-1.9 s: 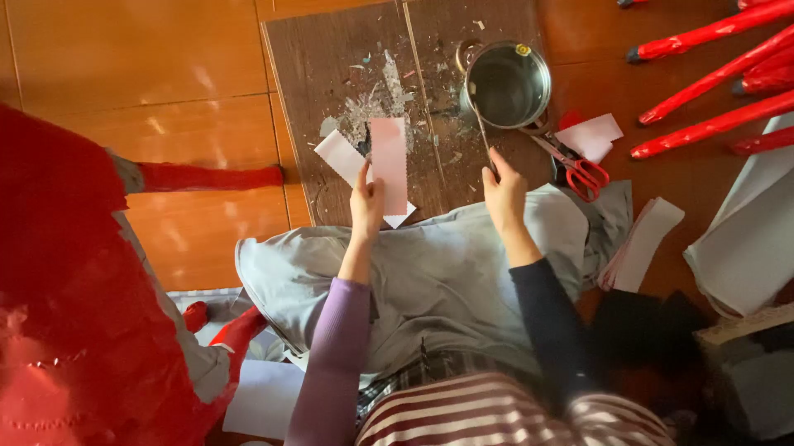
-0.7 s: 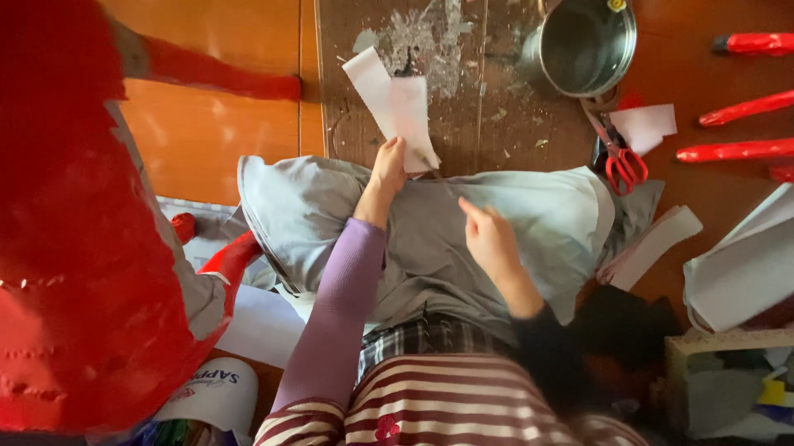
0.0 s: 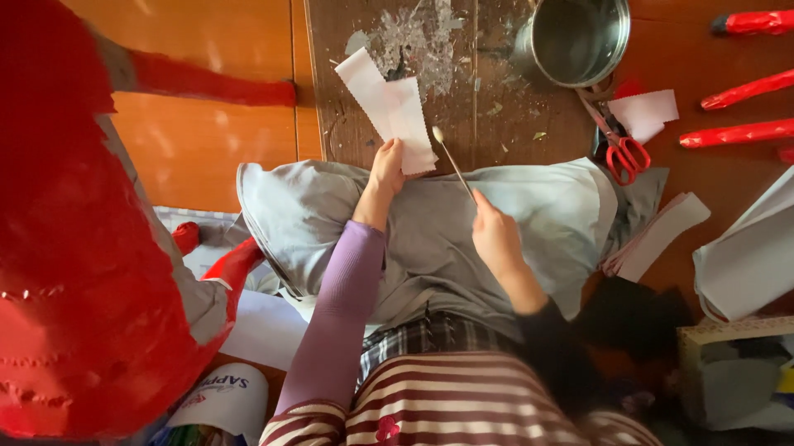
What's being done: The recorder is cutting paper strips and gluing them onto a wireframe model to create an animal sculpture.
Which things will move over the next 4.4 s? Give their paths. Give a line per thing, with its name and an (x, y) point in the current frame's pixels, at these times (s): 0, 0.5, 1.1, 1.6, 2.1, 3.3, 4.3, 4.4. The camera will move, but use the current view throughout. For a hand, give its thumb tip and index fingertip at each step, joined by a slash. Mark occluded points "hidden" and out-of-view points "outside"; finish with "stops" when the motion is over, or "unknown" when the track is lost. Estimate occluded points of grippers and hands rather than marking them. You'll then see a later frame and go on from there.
thin glue brush: (454, 166) (435, 120) (510, 55) (586, 88) stops
red paper strip with white back: (408, 125) (407, 125) (413, 129) (439, 130) (325, 157) outside outside outside
left hand: (400, 133)/(414, 130) (400, 137)/(412, 134) (405, 139)/(417, 136) (411, 119)/(432, 114) (327, 205)/(267, 157) outside unknown
right hand: (478, 213)/(474, 188) (454, 157)/(445, 134) (511, 124)/(518, 96) (465, 174)/(456, 171) (394, 192)/(396, 186) outside unknown

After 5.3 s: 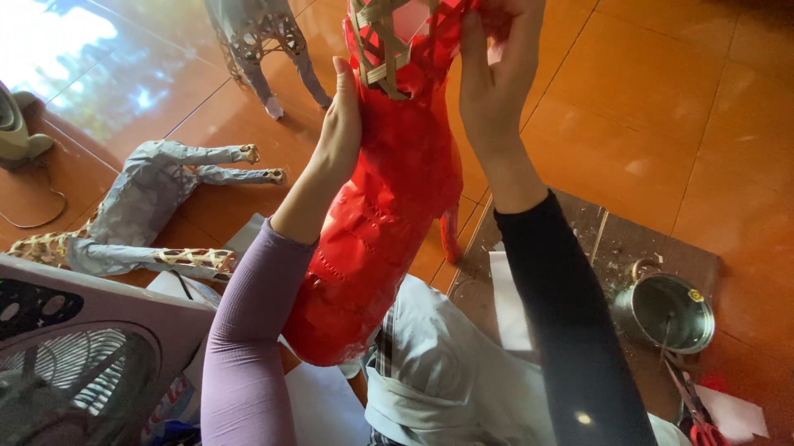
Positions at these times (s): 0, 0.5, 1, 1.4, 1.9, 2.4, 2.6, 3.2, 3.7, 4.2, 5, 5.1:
thin glue brush: (665, 339) (665, 339) (665, 339) (665, 339) (665, 339) (665, 339) (665, 339) (665, 339) (665, 339) (653, 312) (573, 319) (545, 310)
red paper strip with white back: hidden hidden hidden hidden hidden hidden hidden (510, 297) (499, 286) (498, 304) stops
red paper strip with white back: hidden hidden hidden hidden hidden hidden hidden (570, 363) (562, 343) (579, 321) stops
red paper strip with white back: (732, 413) (732, 413) (732, 413) (732, 413) (732, 413) (741, 395) (729, 409) (525, 343) stops
left hand: (335, 61)/(384, 55) (340, 60)/(386, 49) (328, 58)/(402, 77) unknown
right hand: (474, 18)/(484, 6) outside (582, 66)/(593, 89) (578, 352)/(575, 342) (687, 419)/(690, 414) (706, 397)/(709, 404) (698, 418)/(683, 411) (571, 345)/(551, 345) (613, 352)/(610, 350) (640, 343)/(649, 328) (594, 348)/(582, 341) (568, 345)/(562, 337)

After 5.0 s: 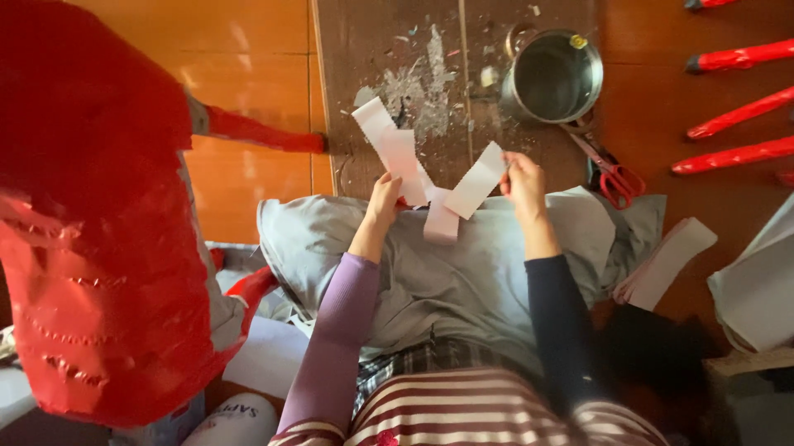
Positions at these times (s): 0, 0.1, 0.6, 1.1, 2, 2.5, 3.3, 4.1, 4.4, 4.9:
thin glue brush: (481, 145) (449, 156) (411, 151) (437, 209) (416, 152) (416, 164) (559, 89) stops
red paper strip with white back: (403, 166) (406, 165) (410, 165) (402, 153) (404, 164) (402, 163) (413, 169) (344, 235) (232, 287) outside
left hand: (401, 177)/(407, 170) (403, 176)/(409, 169) (402, 179)/(409, 169) (393, 167)/(401, 154) (395, 171)/(402, 163) (398, 171)/(405, 164) (394, 161)/(410, 154) (371, 235)/(337, 187) (226, 316)/(210, 311) outside
right hand: (513, 157)/(501, 156) (487, 172)/(479, 166) (441, 187)/(427, 168) (471, 244)/(459, 225) (441, 191)/(428, 171) (448, 200)/(433, 181) (554, 134)/(555, 107) (362, 237)/(349, 237) (273, 213)/(256, 222) outside

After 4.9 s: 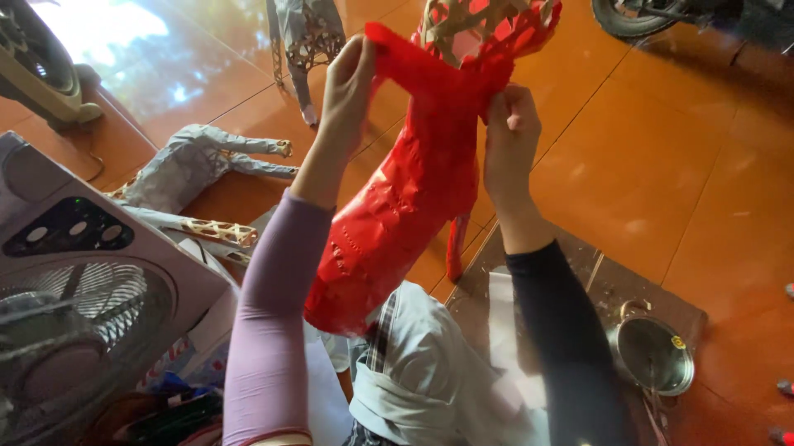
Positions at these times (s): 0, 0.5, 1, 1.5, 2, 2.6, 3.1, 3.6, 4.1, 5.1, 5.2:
thin glue brush: (653, 378) (653, 378) (653, 378) (653, 378) (653, 378) (653, 378) (653, 378) (653, 378) (636, 344) (567, 325) (528, 318)
red paper strip with white back: (431, 77) (453, 74) (454, 83) (447, 70) (458, 76) hidden hidden hidden hidden hidden hidden
red paper strip with white back: (531, 391) (531, 391) (531, 391) (531, 391) (531, 391) (531, 391) (552, 352) (560, 324) (497, 316) stops
left hand: (373, 42)/(389, 47) (420, 28)/(428, 27) (434, 40)/(446, 30) (418, 47)/(427, 27) (406, 27)/(442, 55) (399, 142)/(436, 137) (488, 285)/(492, 286) (518, 312)/(520, 309) (490, 315)/(499, 308) (493, 318)/(498, 318) (492, 321)/(496, 319)
right hand: (495, 94)/(487, 96) (498, 87)/(492, 95) (494, 89)/(484, 76) (509, 88)/(494, 81) (518, 61)/(518, 66) (532, 253)/(516, 255) (539, 357)/(540, 353) (542, 330)/(547, 328) (635, 342)/(640, 342) (586, 352)/(579, 343) (554, 349)/(553, 336)

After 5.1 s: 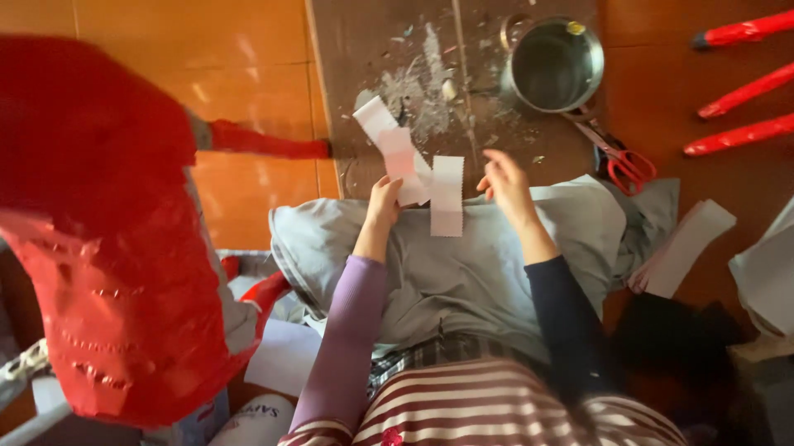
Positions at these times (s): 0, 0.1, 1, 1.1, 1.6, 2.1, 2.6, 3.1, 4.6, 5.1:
thin glue brush: (469, 128) (430, 152) (440, 207) (428, 221) (398, 153) (479, 97) (549, 92) stops
red paper strip with white back: (403, 166) (402, 166) (393, 157) (397, 155) (395, 167) (398, 169) (368, 234) hidden hidden hidden
left hand: (401, 178)/(406, 172) (403, 180)/(405, 173) (396, 177)/(401, 159) (397, 174)/(404, 157) (398, 183)/(403, 165) (399, 185)/(405, 167) (371, 189)/(365, 168) (33, 305)/outside unknown
right hand: (495, 160)/(485, 154) (465, 181)/(457, 167) (473, 245)/(462, 225) (457, 249)/(448, 233) (426, 185)/(415, 170) (489, 151)/(490, 128) (403, 209)/(390, 200) (213, 223)/(189, 195) outside outside

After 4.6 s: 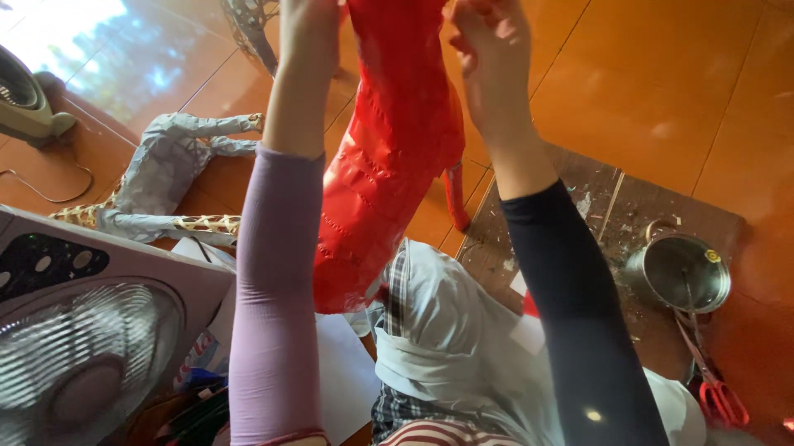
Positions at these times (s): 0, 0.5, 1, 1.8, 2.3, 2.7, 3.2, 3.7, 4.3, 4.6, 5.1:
thin glue brush: (690, 297) (690, 297) (690, 297) (690, 297) (690, 297) (693, 285) (641, 275) (547, 266) (526, 311) (529, 327) (525, 238)
long red paper strip with white back: (531, 305) (531, 305) (531, 305) (550, 274) (536, 246) (519, 269) (519, 267) (518, 269) (520, 256) (517, 257) (514, 258)
right hand: (461, 7)/(462, 1) outside/(460, 17) (404, 62)/(435, 18) (545, 295)/(558, 288) (531, 268)/(532, 260) (687, 297)/(693, 287) (636, 304)/(635, 295) (575, 291)/(571, 279) (553, 345)/(549, 330) (555, 360)/(551, 344) (542, 274)/(539, 254)

